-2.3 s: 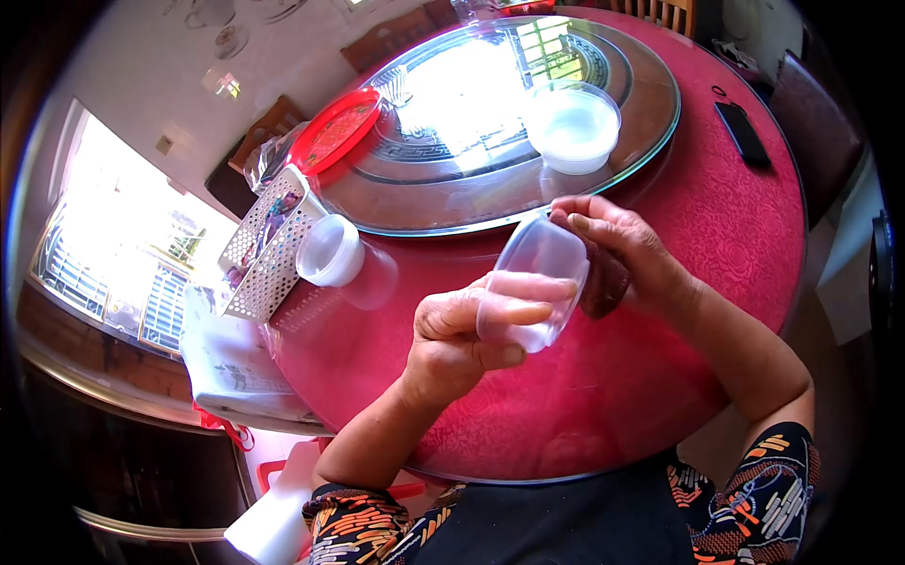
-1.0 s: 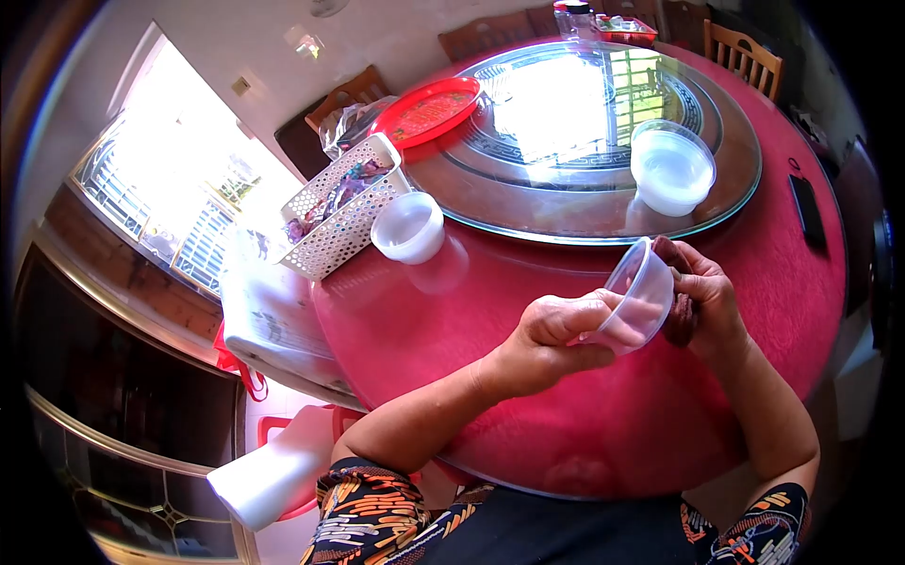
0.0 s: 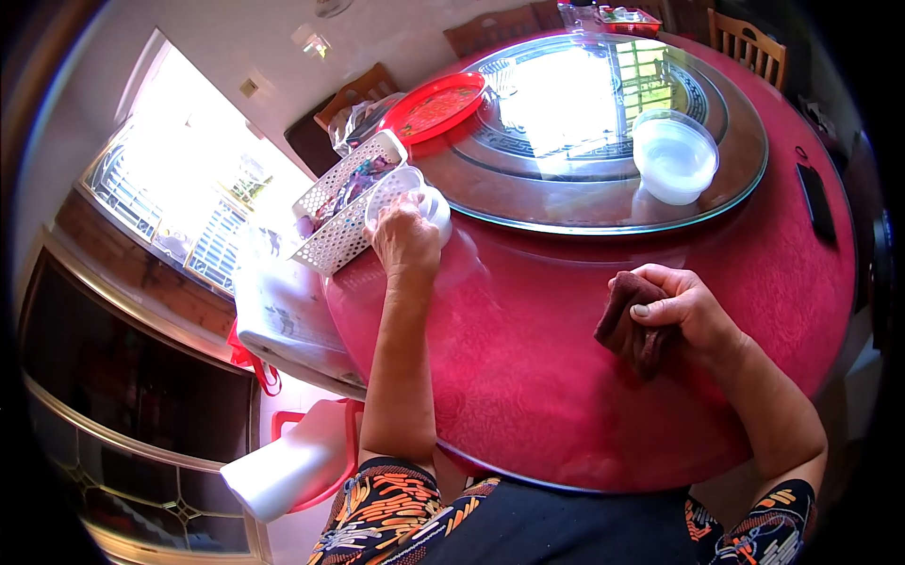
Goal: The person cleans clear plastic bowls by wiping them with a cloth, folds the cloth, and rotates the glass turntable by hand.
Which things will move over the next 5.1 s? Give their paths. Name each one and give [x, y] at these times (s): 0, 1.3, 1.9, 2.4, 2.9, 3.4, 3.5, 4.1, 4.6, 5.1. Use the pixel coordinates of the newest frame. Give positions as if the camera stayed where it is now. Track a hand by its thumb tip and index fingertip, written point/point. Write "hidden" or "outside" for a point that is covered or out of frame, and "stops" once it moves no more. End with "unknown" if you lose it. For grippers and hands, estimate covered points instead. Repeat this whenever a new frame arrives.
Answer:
clear plastic bowl: [399, 202] [413, 219] stops
brown cloth: [635, 323] [659, 286] [624, 279] [601, 324] [614, 336] [617, 343] [619, 342] [617, 344] [604, 344] [602, 314]
left hand: [419, 215]/[420, 197] [598, 281]/[614, 314] [594, 282]/[614, 259] [574, 293]/[579, 250] [595, 316]/[608, 278] [600, 330]/[612, 313] [601, 332]/[613, 316] [593, 348]/[601, 332] [595, 338]/[610, 322] [602, 307]/[603, 262]
right hand: [638, 310]/[619, 287] [648, 298]/[643, 244] [644, 314]/[642, 275] [619, 373]/[613, 362] [652, 334]/[648, 323] [648, 364]/[646, 349] [650, 337]/[652, 326] [656, 347]/[652, 338] [634, 357]/[630, 346] [621, 294]/[620, 280]

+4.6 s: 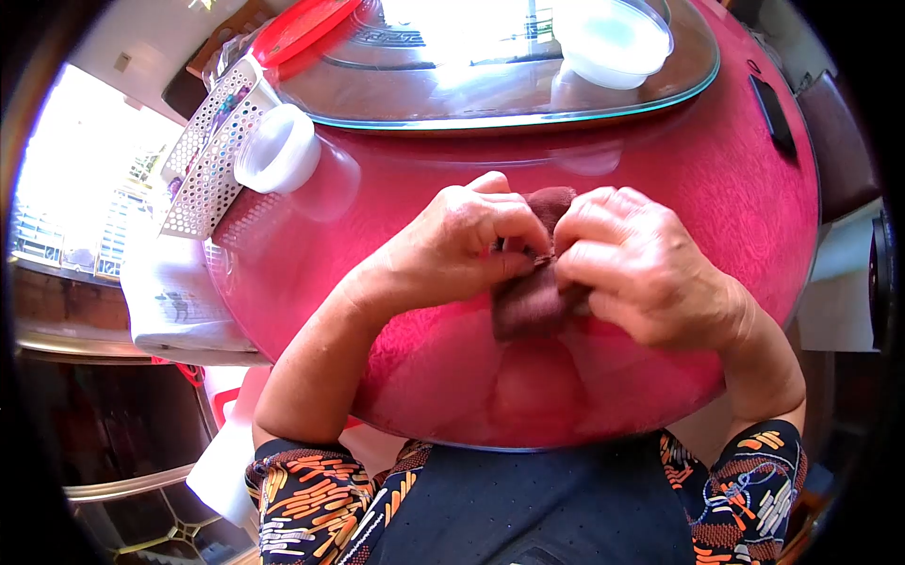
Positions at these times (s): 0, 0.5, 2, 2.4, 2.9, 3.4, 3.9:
brown cloth: [537, 275] [528, 231] [549, 222] [569, 244] stops
left hand: [523, 265]/[541, 243] [529, 223]/[521, 160] [535, 232]/[527, 199] [542, 243]/[538, 177] [531, 249]/[545, 212] [528, 249]/[547, 232] [521, 251]/[549, 235]
right hand: [582, 292]/[576, 277] [553, 202]/[549, 183] [573, 236]/[572, 199] [586, 234]/[575, 212] [597, 233]/[577, 226] [606, 224]/[585, 230] [599, 235]/[593, 240]

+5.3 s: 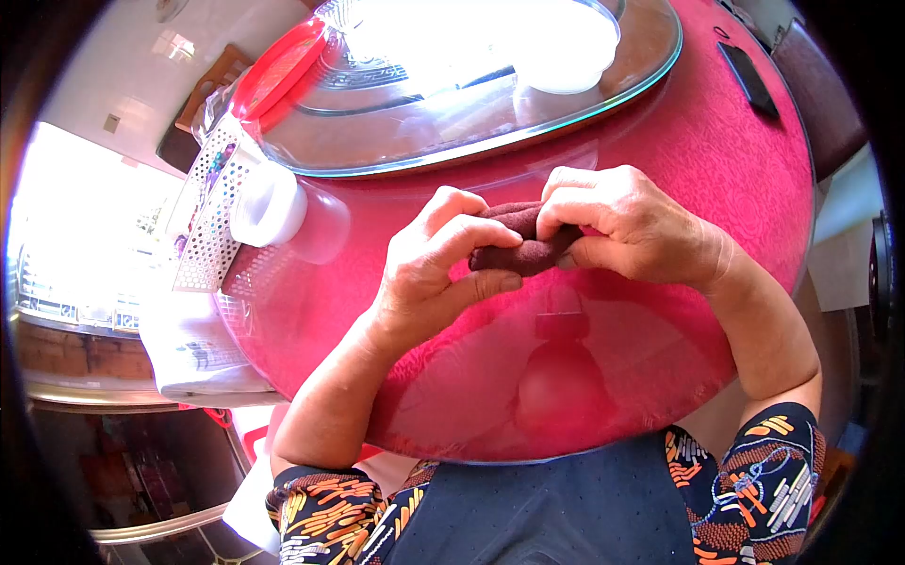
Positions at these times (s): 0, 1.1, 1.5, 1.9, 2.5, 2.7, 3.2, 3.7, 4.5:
brown cloth: [522, 240] [520, 262] [527, 262] [531, 250] [534, 245] [531, 245] [534, 243] [533, 243] [561, 169]
clear plastic bowl: [564, 37] [564, 37] [564, 37] [564, 37] [564, 37] [552, 21] outside [469, 114] [463, 179]
left hand: [516, 286]/[513, 238] [510, 293]/[502, 255] [513, 283]/[497, 251] [516, 227]/[508, 216] [510, 5]/outside [506, 2]/outside outside [387, 130]/[399, 135] [425, 227]/[401, 175]
right hand: [562, 256]/[557, 238] [525, 301]/[525, 252] [526, 301]/[510, 247] [533, 267]/[522, 235] [552, 248]/[547, 242] [556, 265]/[539, 238] [559, 258]/[541, 242] [555, 267]/[537, 232] [560, 192]/[538, 152]

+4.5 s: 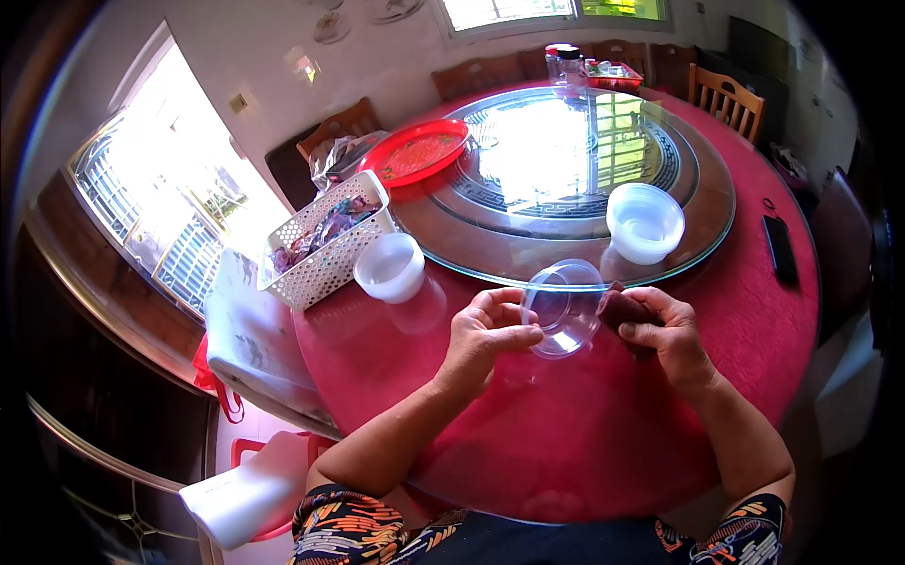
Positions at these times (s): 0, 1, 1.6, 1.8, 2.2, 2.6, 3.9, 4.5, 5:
brown cloth: [626, 316] [626, 316] [617, 326] [613, 329] [601, 360] [595, 358] [595, 359] [571, 399] [585, 365]
clear plastic bowl: [564, 308] [567, 326] [565, 347] [570, 359] [583, 398] [575, 403] [570, 378] stops
left hand: [535, 332]/[522, 292] [556, 383]/[537, 274] [545, 388]/[557, 290] [550, 389]/[571, 307] [561, 389]/[599, 350] [554, 383]/[603, 355] [576, 415]/[592, 327] [578, 428]/[595, 333] [579, 427]/[597, 324]
right hand: [622, 330]/[615, 303] [618, 347]/[625, 308] [610, 360]/[619, 319] [604, 363]/[613, 326] [597, 384]/[591, 367] [593, 385]/[586, 364] [589, 380]/[580, 365] [585, 419]/[559, 385] [586, 378]/[582, 358]

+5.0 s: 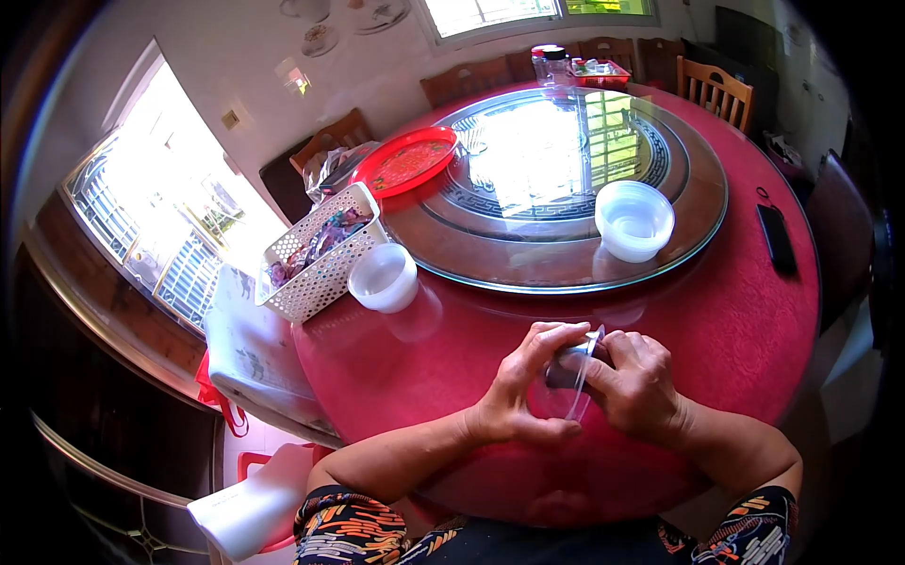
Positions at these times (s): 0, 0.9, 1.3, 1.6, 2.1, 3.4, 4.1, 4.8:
brown cloth: [577, 367] [570, 389] [573, 369] [578, 364] [575, 388] [574, 384] [572, 350] [570, 373]
clear plastic bowl: [568, 379] [567, 401] [563, 386] [567, 374] [567, 392] [564, 393] [567, 367] [559, 386]
left hand: [574, 429]/[586, 326] [550, 393]/[589, 354] [569, 410]/[584, 333] [544, 350]/[569, 310] [557, 345]/[587, 350] [561, 354]/[582, 326] [570, 392]/[563, 304] [541, 342]/[578, 326]
right hand: [579, 380]/[573, 360] [568, 413]/[548, 403] [577, 385]/[569, 369] [579, 376]/[566, 363] [573, 406]/[552, 396] [575, 402]/[558, 389] [581, 381]/[571, 362] [573, 396]/[554, 387]

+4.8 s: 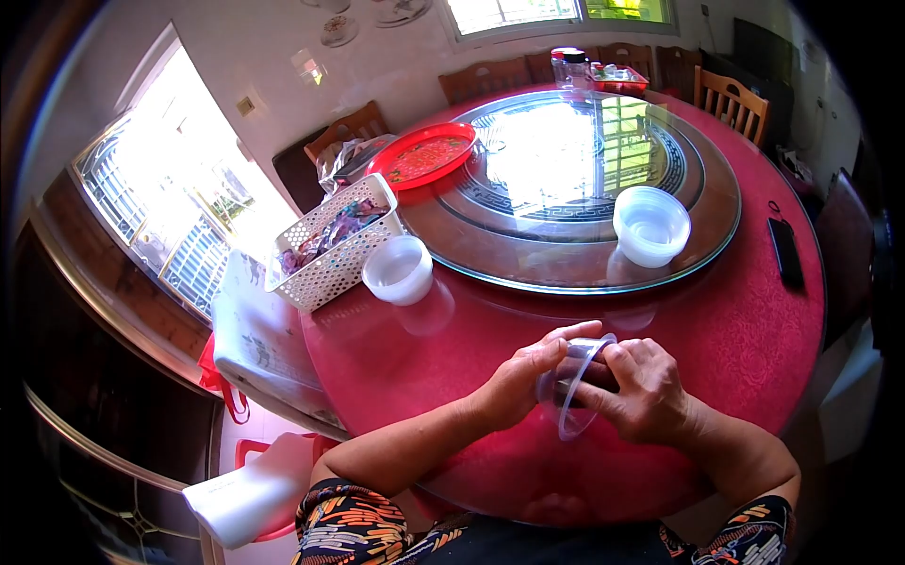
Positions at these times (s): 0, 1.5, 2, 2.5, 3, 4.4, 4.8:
brown cloth: [585, 373] [604, 337] [602, 341] [576, 383] [588, 360] [586, 365] [601, 347]
clear plastic bowl: [574, 386] [568, 366] [565, 366] [567, 369] [573, 380] [574, 377] [591, 358]
left hand: [561, 340]/[594, 327] [553, 322]/[581, 315] [555, 332]/[573, 309] [569, 367]/[575, 316] [564, 340]/[590, 330] [571, 352]/[582, 316] [580, 385]/[591, 313]
right hand: [587, 396]/[569, 386] [605, 362]/[597, 344] [600, 371]/[599, 331] [590, 399]/[573, 375] [583, 391]/[574, 362] [590, 382]/[581, 358] [598, 380]/[592, 357]

